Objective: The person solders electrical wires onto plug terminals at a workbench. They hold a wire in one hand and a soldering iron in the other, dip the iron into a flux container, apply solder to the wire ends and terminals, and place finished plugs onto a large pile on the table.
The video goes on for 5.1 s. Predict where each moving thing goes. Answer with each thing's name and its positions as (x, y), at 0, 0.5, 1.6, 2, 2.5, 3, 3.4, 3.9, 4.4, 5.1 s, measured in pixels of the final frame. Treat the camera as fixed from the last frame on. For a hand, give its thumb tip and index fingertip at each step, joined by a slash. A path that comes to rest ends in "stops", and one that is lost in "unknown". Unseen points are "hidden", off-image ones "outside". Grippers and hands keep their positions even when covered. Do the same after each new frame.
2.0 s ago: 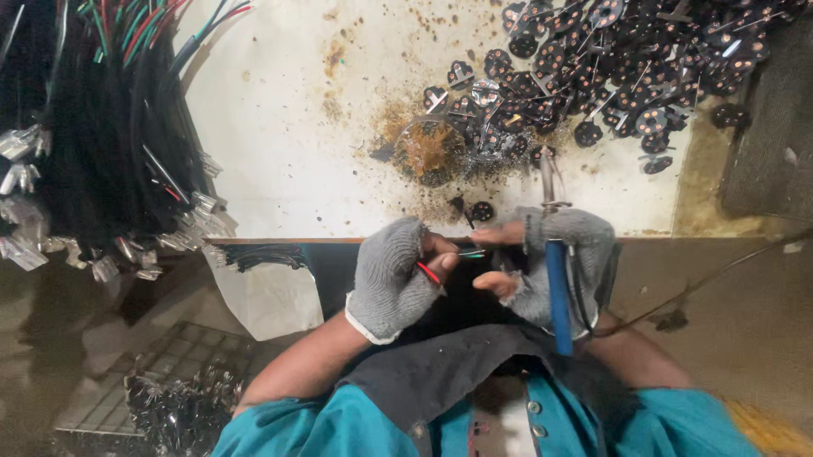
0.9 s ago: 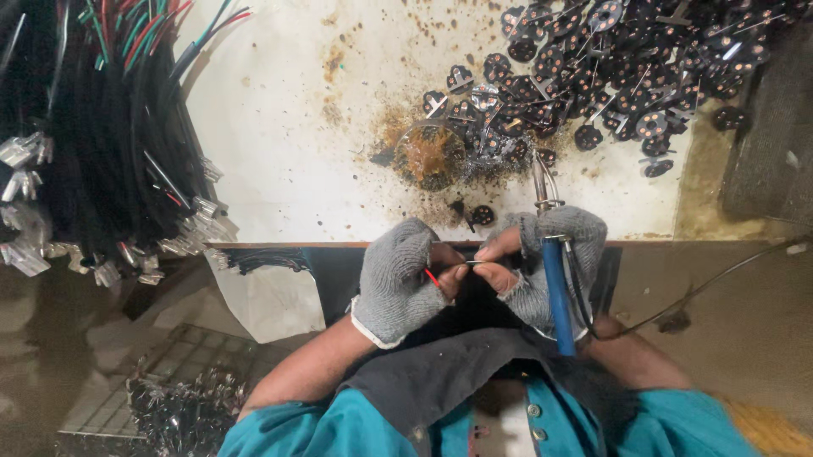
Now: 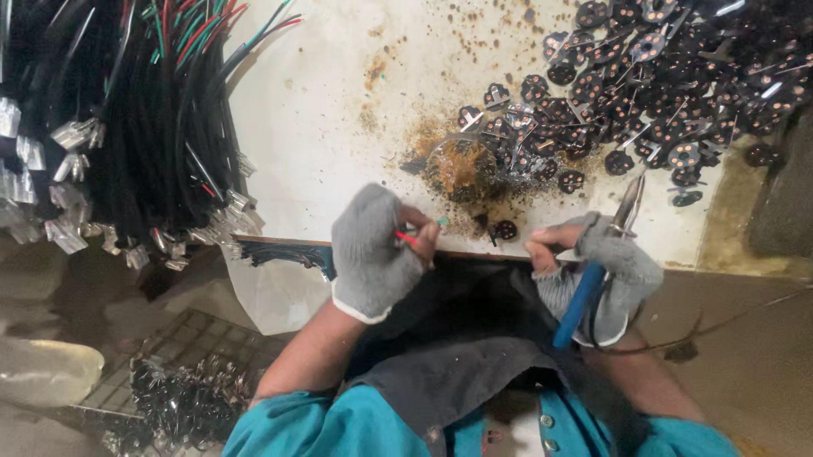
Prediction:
blue-handled soldering iron: (598, 264) (567, 250) (559, 307) (537, 299) (534, 303) (530, 299) (532, 303) (569, 296) (536, 258) (560, 275)
black cable with red and green wires: (406, 235) (412, 189) (475, 258) (468, 249) (463, 250) (463, 248) (463, 254) (462, 262) (459, 257) (460, 274)
round black terminal disc: (504, 231) (504, 231) (504, 231) (504, 231) (504, 231) (504, 231) (504, 231) (504, 231) (477, 228) (482, 254)
left hand: (436, 227)/(420, 232) (436, 186)/(420, 187) (481, 261)/(471, 247) (478, 258)/(462, 240) (470, 261)/(459, 239) (471, 253)/(464, 236) (470, 259)/(461, 243) (465, 267)/(461, 248) (464, 265)/(457, 240) (458, 293)/(468, 266)
right hand: (526, 240)/(537, 238) (521, 238)/(528, 236) (530, 301)/(536, 287) (508, 279)/(521, 306) (517, 297)/(508, 281) (521, 283)/(518, 304) (510, 281)/(521, 304) (525, 299)/(530, 272) (502, 249)/(496, 235) (494, 272)/(498, 268)

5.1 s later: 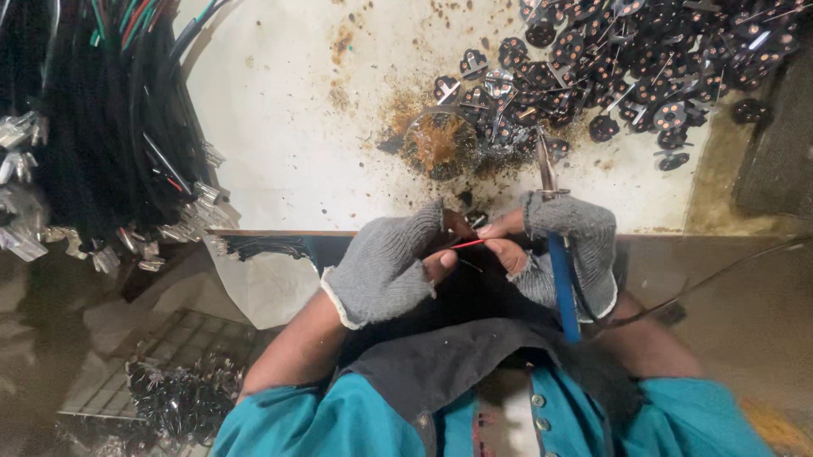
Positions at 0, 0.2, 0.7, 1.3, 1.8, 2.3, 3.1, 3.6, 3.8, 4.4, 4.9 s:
blue-handled soldering iron: (555, 239) (582, 241) (548, 251) (553, 255) (579, 226) (564, 199) (557, 215) (547, 240) (512, 228) (520, 218) (522, 229)
black cable with red and green wires: (453, 245) (457, 236) (458, 245) (455, 248) (358, 171) (380, 119) (376, 202) (455, 259) (452, 223) (458, 211) (462, 219)
round black terminal disc: (475, 218) (473, 197) (475, 203) (475, 205) (366, 107) (390, 86) (402, 164) (481, 222) (477, 221) (465, 209) (466, 210)
left hand: (453, 263)/(461, 236) (458, 243)/(451, 242) (451, 254)/(448, 248) (469, 267)/(458, 257) (391, 173)/(369, 185) (409, 127)/(394, 123) (408, 218)/(389, 214) (459, 286)/(445, 267) (453, 248)/(450, 230) (454, 219)/(448, 208) (461, 224)/(450, 215)
right hand: (489, 241)/(492, 236) (497, 234)/(500, 223) (478, 242)/(482, 238) (484, 256)/(491, 252) (512, 218)/(535, 216) (501, 195)/(508, 183) (493, 205)/(498, 189) (496, 222)/(496, 211) (496, 225)/(494, 222) (482, 214)/(489, 215) (493, 218)/(492, 214)

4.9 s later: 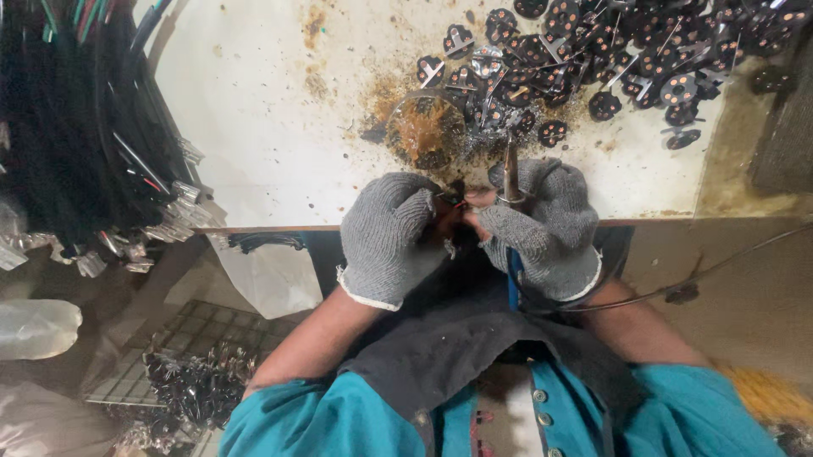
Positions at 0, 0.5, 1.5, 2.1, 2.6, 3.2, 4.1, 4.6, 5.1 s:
blue-handled soldering iron: (512, 222) (518, 266) (521, 268) (508, 267) (512, 266) (517, 227) (503, 227) (563, 245) (634, 206)
black cable with red and green wires: (448, 213) (434, 207) (429, 205) (425, 204) (428, 209) (425, 214) (432, 205) (377, 149) hidden
round black terminal disc: (460, 201) (446, 197) (442, 194) (439, 191) (442, 197) (436, 202) (443, 192) outside hidden
left hand: (448, 218)/(435, 209) (441, 217)/(427, 198) (435, 222)/(427, 201) (432, 217)/(422, 196) (431, 230)/(421, 210) (428, 225)/(419, 204) (429, 230)/(422, 203) (337, 193)/(335, 110) outside
right hand: (482, 211)/(479, 208) (479, 258)/(503, 264) (498, 270)/(491, 255) (485, 254)/(505, 282) (487, 267)/(491, 256) (469, 226)/(459, 211) (461, 207)/(452, 205) (504, 220)/(502, 207) (574, 196)/(593, 165)

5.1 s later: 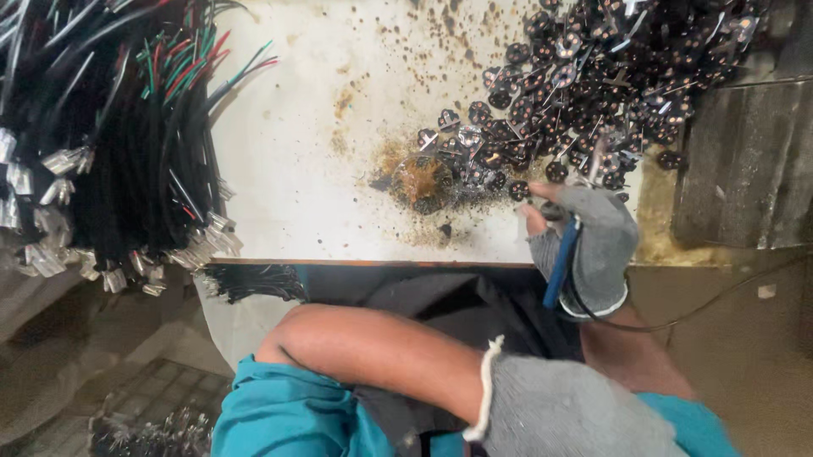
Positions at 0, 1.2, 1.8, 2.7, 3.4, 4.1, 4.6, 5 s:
blue-handled soldering iron: (570, 226) (578, 257) (560, 233) (480, 235) (478, 224) (484, 231) (541, 242) (509, 253)
round black terminal disc: (518, 190) (420, 264) (434, 238) (436, 243) (439, 215) stops
black cable with red and green wires: hidden hidden hidden hidden hidden (142, 130) (427, 259) (429, 264)
left hand: outside (420, 272)/(420, 253) (420, 246)/(422, 231) (414, 262)/(422, 235) (149, 161)/(118, 155) (147, 153)/(140, 155) (412, 284)/(403, 268) (447, 272)/(439, 249)
right hand: (529, 220)/(539, 195) (525, 245)/(523, 229) (524, 217)/(518, 207) (436, 229)/(452, 221) (432, 221)/(451, 214) (436, 228)/(461, 218) (464, 239)/(473, 229) (457, 251)/(459, 247)

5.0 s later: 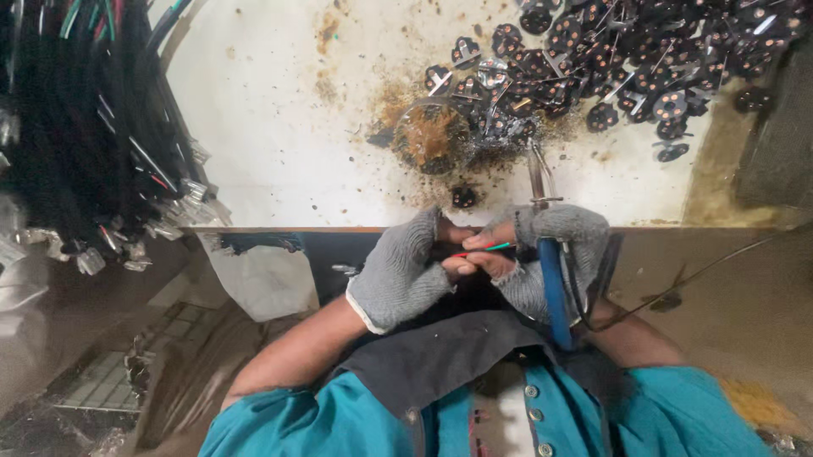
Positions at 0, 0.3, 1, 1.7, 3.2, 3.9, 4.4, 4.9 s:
blue-handled soldering iron: (546, 245) (540, 240) (550, 227) (554, 229) (562, 235) (520, 266) (513, 257) (521, 265)
black cable with red and green wires: (447, 255) (458, 270) (441, 242) (378, 233) (428, 225) (440, 214) stops
left hand: (469, 266)/(459, 236) (453, 271)/(454, 265) (460, 241)/(452, 234) (409, 206)/(394, 215) (439, 226)/(437, 218) (446, 222)/(440, 205) (448, 218)/(431, 199) (445, 218)/(431, 202)
right hand: (482, 241)/(484, 236) (487, 238)/(487, 245) (474, 229)/(484, 225) (490, 203)/(499, 206) (503, 253)/(504, 213) (495, 262)/(494, 245) (499, 260)/(502, 251) (506, 258)/(496, 238)

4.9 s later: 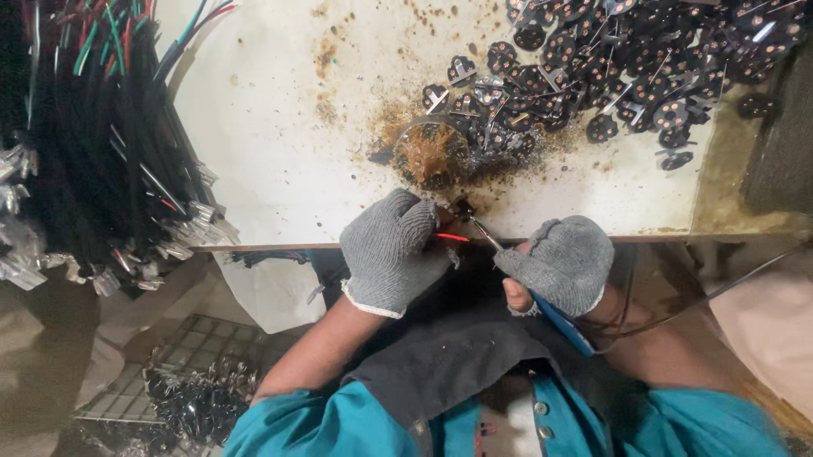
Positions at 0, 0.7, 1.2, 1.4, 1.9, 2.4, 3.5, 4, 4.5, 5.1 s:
blue-handled soldering iron: (527, 284) (521, 281) (574, 269) (551, 250) (524, 231) (518, 247) (556, 261) (541, 261) (543, 263) (554, 283)
round black terminal disc: (462, 209) (462, 209) (462, 209) (462, 209) (456, 208) (455, 218) (467, 235) (467, 231) (469, 233) (432, 227)
black cable with red and green wires: (440, 234) (438, 233) (440, 233) (439, 235) (438, 234) (434, 247) (453, 271) (450, 271) (450, 276) (425, 281)
left hand: (447, 241)/(432, 227) (451, 242)/(432, 226) (446, 239)/(437, 221) (444, 243)/(437, 225) (447, 240)/(434, 219) (449, 262)/(434, 229) (448, 280)/(438, 275) (448, 279)/(436, 271) (457, 285)/(455, 271) (441, 276)/(426, 283)
right hand: (512, 277)/(501, 257) (510, 281)/(500, 262) (555, 278)/(553, 244) (517, 262)/(511, 252) (478, 223)/(474, 206) (456, 244)/(460, 238) (480, 274)/(493, 264) (468, 279)/(480, 266) (470, 281)/(480, 273) (480, 281)/(488, 269)

